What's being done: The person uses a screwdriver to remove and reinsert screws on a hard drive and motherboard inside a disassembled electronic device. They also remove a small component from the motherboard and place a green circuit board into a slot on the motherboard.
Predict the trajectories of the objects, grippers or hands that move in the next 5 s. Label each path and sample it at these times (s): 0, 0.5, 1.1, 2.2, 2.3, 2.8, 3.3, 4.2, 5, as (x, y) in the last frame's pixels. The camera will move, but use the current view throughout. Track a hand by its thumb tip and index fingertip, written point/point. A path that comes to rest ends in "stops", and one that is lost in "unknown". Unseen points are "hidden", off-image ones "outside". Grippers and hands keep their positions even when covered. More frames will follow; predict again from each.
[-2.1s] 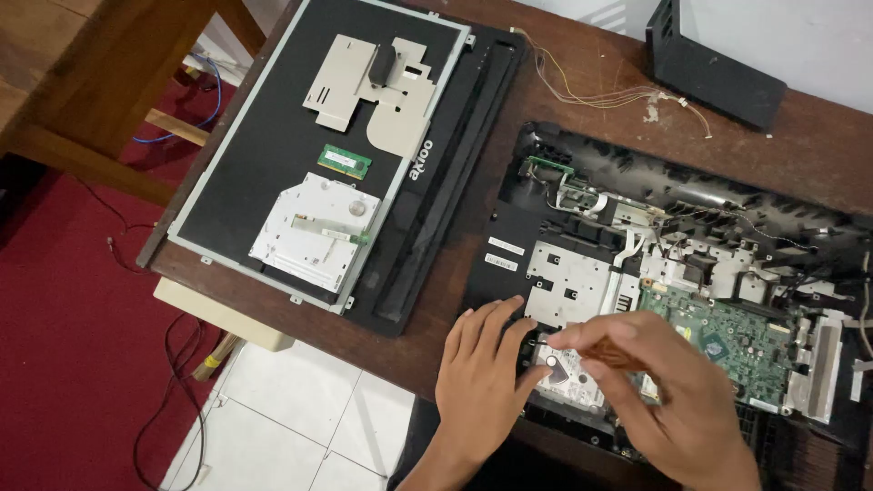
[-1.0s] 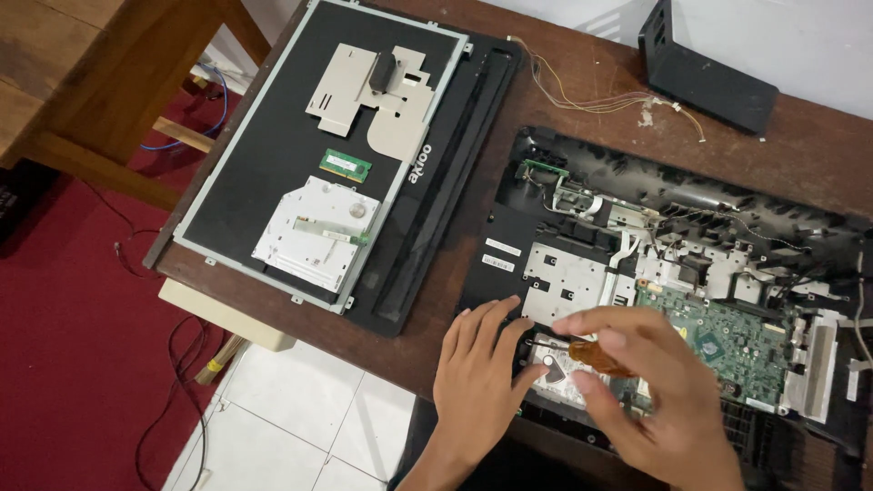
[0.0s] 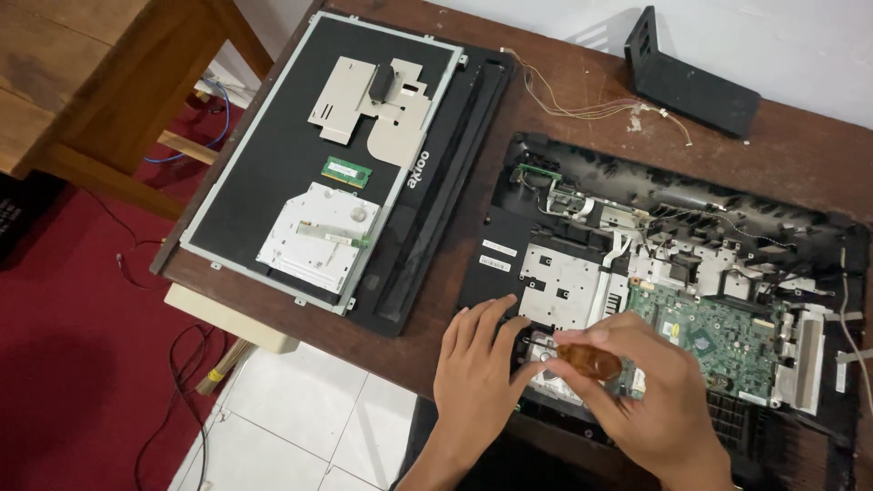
right hand: (551, 372)/(561, 342) (592, 377)/(596, 327) (586, 365)/(597, 320) (572, 375)/(615, 345) (562, 368)/(595, 340) (569, 383)/(596, 327) (581, 369)/(586, 313) (552, 380)/(592, 354) (557, 369)/(567, 329)

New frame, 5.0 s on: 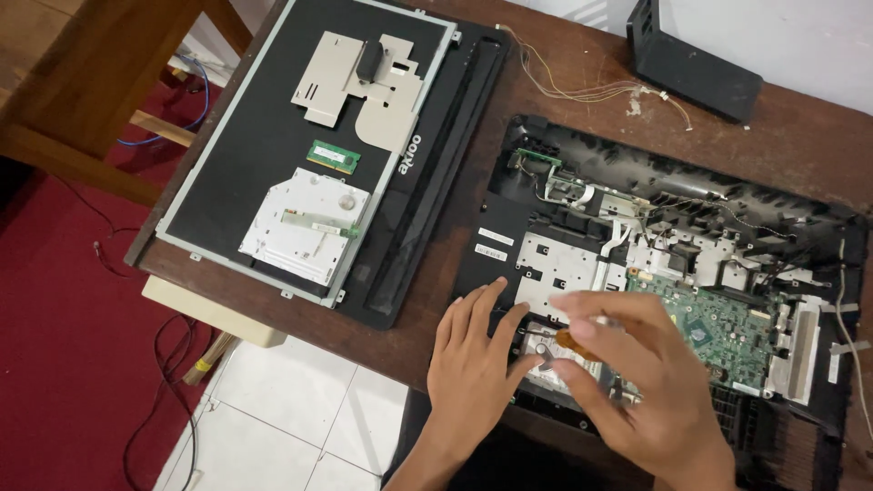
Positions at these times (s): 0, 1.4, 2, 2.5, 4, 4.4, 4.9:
orange-handled screwdriver: (573, 342) (588, 351) (573, 337) (558, 347) (558, 347) (564, 355) (588, 344)
right hand: (561, 360)/(575, 320) (580, 365)/(596, 312) (579, 357)/(585, 309) (536, 356)/(575, 322) (581, 360)/(568, 337) (576, 364)/(577, 346) (563, 351)/(590, 323)

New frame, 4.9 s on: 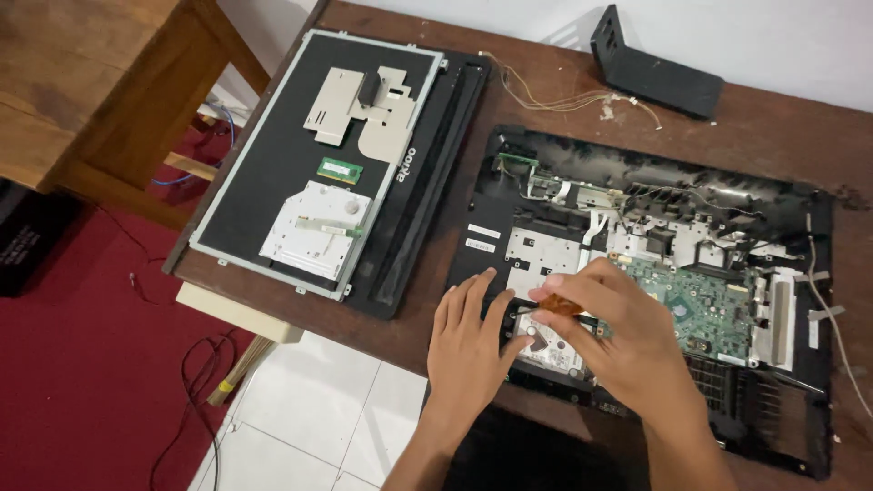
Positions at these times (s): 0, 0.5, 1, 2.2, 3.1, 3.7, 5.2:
orange-handled screwdriver: (557, 306) (558, 303) (580, 324) outside outside outside hidden
left hand: (531, 335)/(509, 295) (535, 337)/(509, 292) (540, 340)/(506, 289) (770, 453)/(738, 436) outside outside (591, 348)/(594, 354)
right hand: (540, 318)/(553, 282) (533, 314)/(552, 280) (572, 345)/(589, 293) outside outside outside unknown

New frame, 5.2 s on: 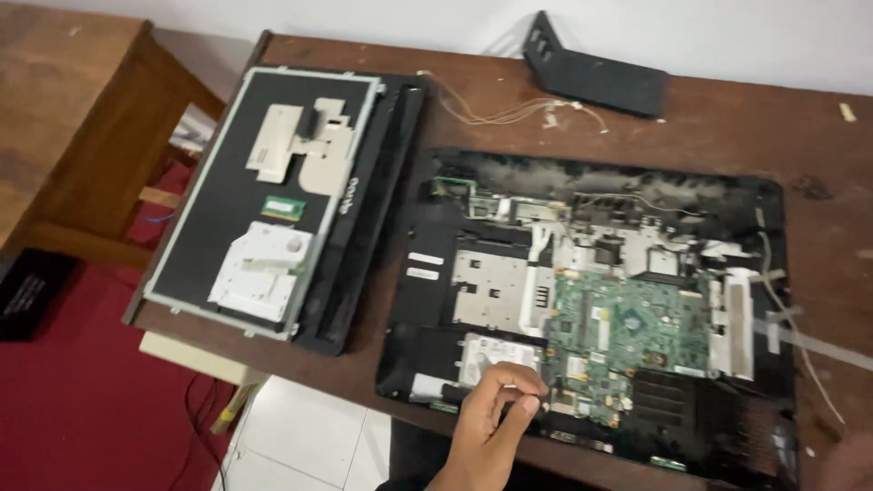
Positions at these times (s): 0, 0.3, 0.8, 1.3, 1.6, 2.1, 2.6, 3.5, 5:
orange-handled screwdriver: hidden (723, 392) (671, 380) (668, 382) (669, 381) (674, 387) (665, 390) (642, 380) (537, 372)
tiny screw: hidden (497, 391) (475, 399) (469, 401) (469, 398) (478, 399) (476, 399) (469, 393) (462, 366)
left hand: (529, 388)/(536, 392) (486, 388)/(494, 387) (464, 396)/(468, 399) (457, 394)/(462, 399) (459, 393)/(464, 398) (468, 395)/(476, 398) (463, 398)/(470, 396) (458, 392)/(468, 389) (461, 378)/(457, 366)

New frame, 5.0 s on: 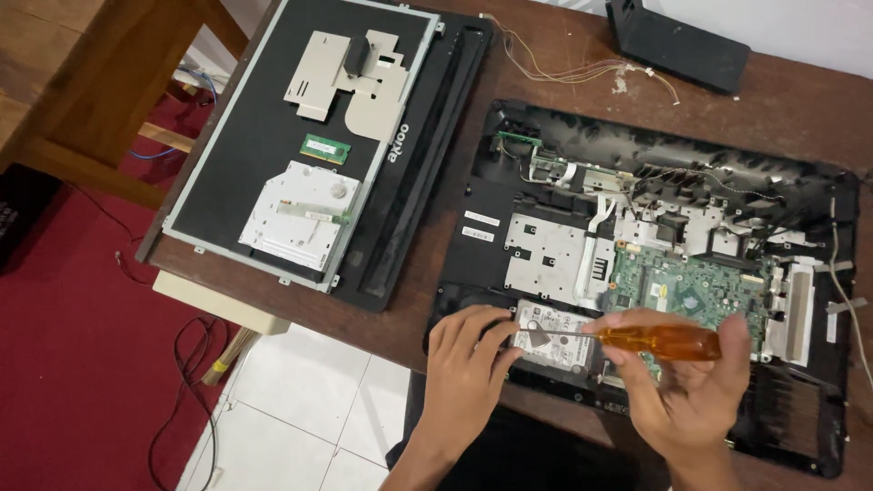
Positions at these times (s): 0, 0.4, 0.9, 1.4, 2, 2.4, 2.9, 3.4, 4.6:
orange-handled screwdriver: (628, 338) (627, 341) (622, 341) (608, 350) (553, 342) (551, 341) (559, 337) (556, 346) (549, 345)
left hand: (518, 342)/(516, 329) (518, 342)/(517, 330) (518, 340)/(517, 331) (519, 343)/(518, 330) (519, 346)/(507, 323) (516, 351)/(489, 333) (517, 369)/(484, 342) (514, 369)/(475, 341) (501, 362)/(481, 348)
right hand: (620, 353)/(729, 318) (618, 355)/(723, 323) (611, 354)/(715, 323) (594, 360)/(683, 331) (541, 358)/(565, 315) (534, 358)/(548, 310) (547, 347)/(571, 304) (534, 358)/(567, 324) (534, 365)/(561, 330)

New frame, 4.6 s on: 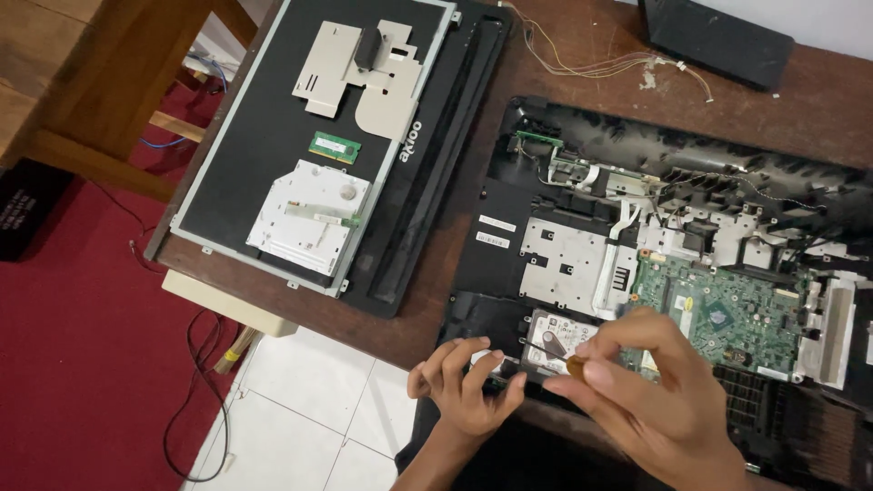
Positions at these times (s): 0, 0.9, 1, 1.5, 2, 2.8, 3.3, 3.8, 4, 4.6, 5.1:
orange-handled screwdriver: (577, 366) (600, 360) (600, 367) (591, 366) (594, 359) (569, 372) (574, 376) (570, 374) (569, 374) (575, 378) (575, 370)
right hand: (558, 383)/(594, 355) (596, 381)/(633, 303) (577, 385)/(626, 322) (582, 386)/(612, 326) (594, 375)/(610, 323) (560, 393)/(572, 369) (568, 390)/(584, 374) (573, 397)/(580, 350) (559, 399)/(573, 368) (567, 404)/(585, 359) (557, 387)/(582, 366)

